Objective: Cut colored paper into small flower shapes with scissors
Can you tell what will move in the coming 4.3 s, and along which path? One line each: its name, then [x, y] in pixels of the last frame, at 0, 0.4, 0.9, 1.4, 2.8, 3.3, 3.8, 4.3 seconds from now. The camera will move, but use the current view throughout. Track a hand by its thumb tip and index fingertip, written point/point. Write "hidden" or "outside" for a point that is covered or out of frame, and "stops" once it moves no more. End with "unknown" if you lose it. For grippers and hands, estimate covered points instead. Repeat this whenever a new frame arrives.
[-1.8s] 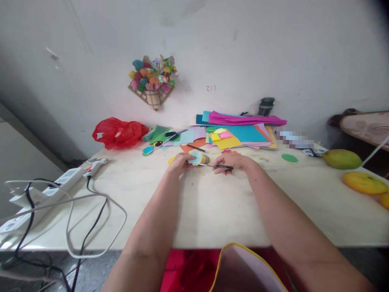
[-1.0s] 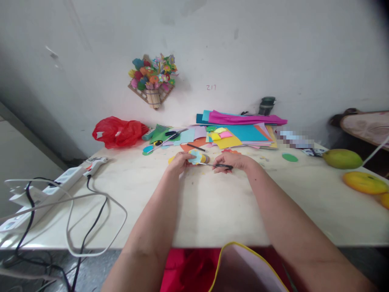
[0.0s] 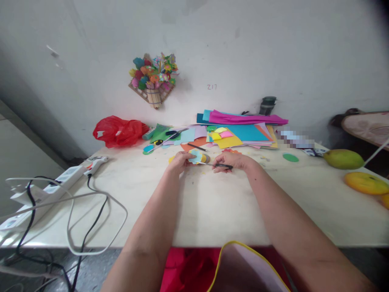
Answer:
black-handled scissors: [217, 165] [216, 165] [216, 164] [216, 165] [215, 157] [212, 157] stops
right hand: [213, 172]/[213, 171] [213, 172]/[213, 170] [211, 171]/[213, 169] [212, 172]/[212, 170] [211, 160]/[216, 164] [206, 160]/[211, 163] stops

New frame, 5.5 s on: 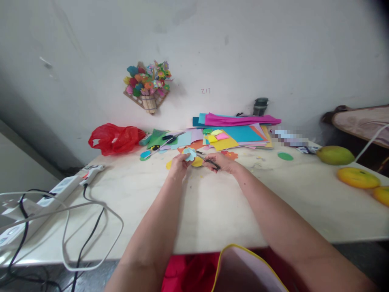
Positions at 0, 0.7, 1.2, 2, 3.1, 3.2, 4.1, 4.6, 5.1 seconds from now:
black-handled scissors: [208, 161] [208, 158] [206, 158] [203, 158] [211, 151] [212, 149] [207, 148] [207, 154] [207, 158]
left hand: [189, 154]/[188, 152] [190, 152]/[188, 152] [191, 153]/[189, 154] [191, 151]/[188, 155] [192, 154]/[192, 153] [195, 156]/[194, 155] [198, 157]/[196, 155] [192, 154]/[190, 153] [190, 154]/[189, 152]
right hand: [201, 165]/[204, 165] [201, 162]/[205, 163] [197, 160]/[202, 162] [194, 160]/[199, 162] [204, 155]/[207, 154] [205, 154]/[208, 149] [201, 156]/[204, 150] [201, 156]/[205, 160] [201, 162]/[205, 165]

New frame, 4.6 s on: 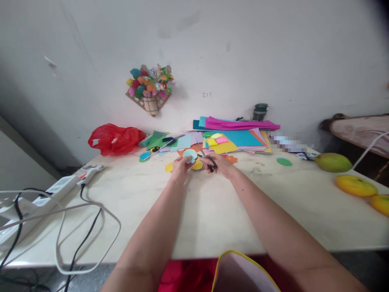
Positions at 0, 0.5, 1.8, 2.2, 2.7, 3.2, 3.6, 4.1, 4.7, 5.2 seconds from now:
right hand: [201, 159]/[205, 163] [200, 165]/[205, 168] [196, 164]/[200, 168] [195, 164]/[200, 167] [195, 165]/[200, 167] [196, 165]/[200, 167] [197, 166]/[201, 167] [199, 167]/[203, 168] [199, 169]/[204, 168] [200, 170]/[204, 169]

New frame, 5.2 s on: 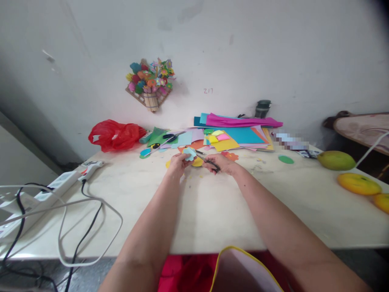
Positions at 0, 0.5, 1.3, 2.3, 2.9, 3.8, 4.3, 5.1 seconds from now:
right hand: [201, 167]/[204, 166] [201, 166]/[204, 166] [202, 165]/[204, 165] [200, 165]/[203, 164] [202, 158]/[203, 162] [195, 161]/[198, 161] [193, 160]/[197, 162] [192, 162]/[197, 161]

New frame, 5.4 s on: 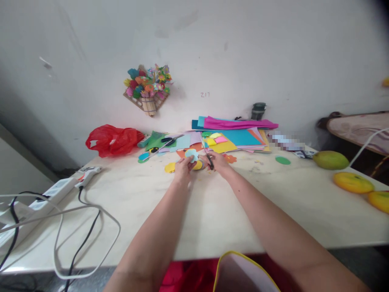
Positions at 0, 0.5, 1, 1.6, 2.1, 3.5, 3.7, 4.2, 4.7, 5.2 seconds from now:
light blue paper flower: [191, 156] [194, 157] [196, 160] [200, 164] [195, 157] [191, 155] stops
left hand: [193, 156]/[190, 158] [194, 158]/[191, 157] [197, 161]/[195, 159] [202, 165]/[201, 162] [197, 159]/[194, 158] [192, 157]/[190, 157] stops
right hand: [199, 158]/[204, 160] [202, 159]/[206, 162] [202, 159]/[205, 154] [204, 160]/[205, 153] [200, 158]/[204, 155] [200, 167]/[206, 168] stops

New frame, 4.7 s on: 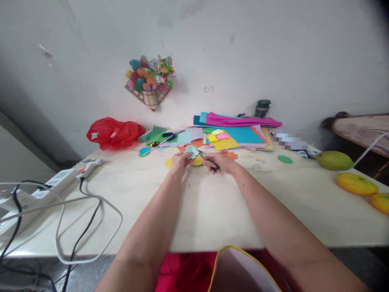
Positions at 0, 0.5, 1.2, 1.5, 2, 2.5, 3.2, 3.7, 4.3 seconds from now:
right hand: [200, 164]/[206, 164] [201, 164]/[205, 165] [201, 164]/[206, 166] [200, 164]/[206, 166] [201, 165]/[206, 165] [201, 167]/[206, 165] [200, 165]/[206, 164] [199, 161]/[204, 162] [198, 156]/[201, 160]

